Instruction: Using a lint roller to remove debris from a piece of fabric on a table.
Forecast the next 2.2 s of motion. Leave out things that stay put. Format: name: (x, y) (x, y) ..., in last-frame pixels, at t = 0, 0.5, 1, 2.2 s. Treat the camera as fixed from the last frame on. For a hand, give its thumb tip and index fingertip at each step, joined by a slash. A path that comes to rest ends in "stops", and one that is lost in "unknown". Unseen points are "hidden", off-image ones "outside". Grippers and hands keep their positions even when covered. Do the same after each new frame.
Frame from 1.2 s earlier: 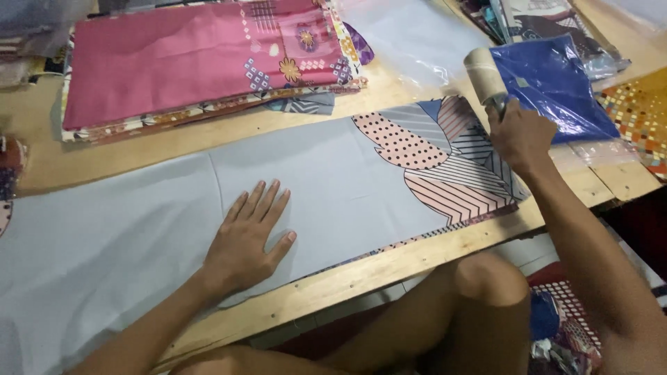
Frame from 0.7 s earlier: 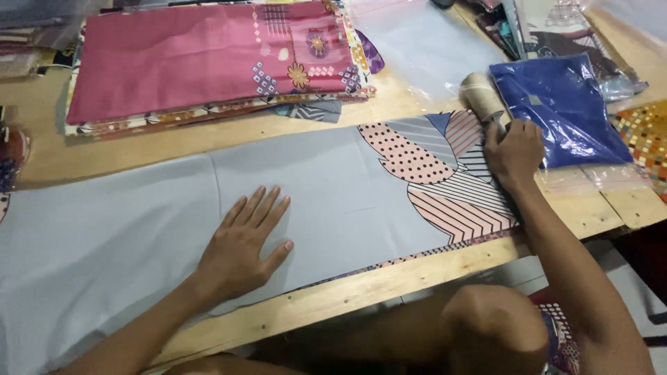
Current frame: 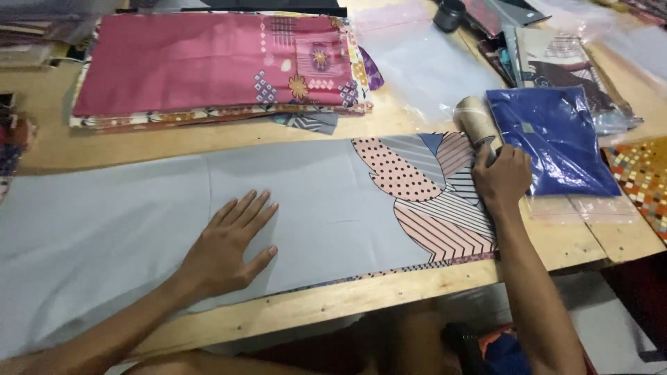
lint roller: (484, 134) (486, 135) (488, 137) (464, 137)
left hand: (275, 245)/(278, 203) (283, 260)/(283, 216) (289, 260)/(289, 215) (284, 254)/(290, 207)
right hand: (484, 144)/(499, 153) (489, 146)/(501, 154) (493, 156)/(500, 163) (479, 163)/(487, 164)

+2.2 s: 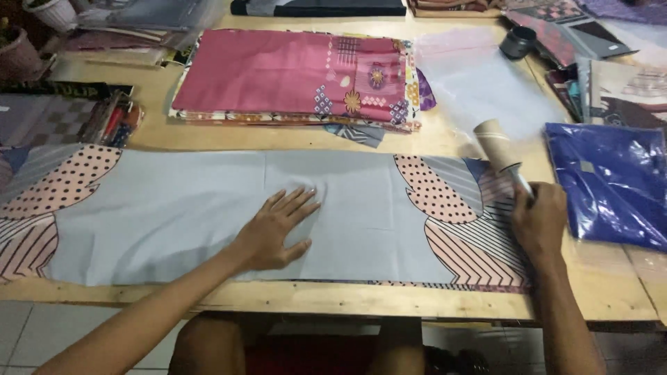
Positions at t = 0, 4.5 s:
lint roller: (507, 161) (452, 133)
left hand: (306, 243)/(317, 203) (317, 343)/(310, 349)
right hand: (520, 190)/(530, 192) (397, 370)/(405, 360)

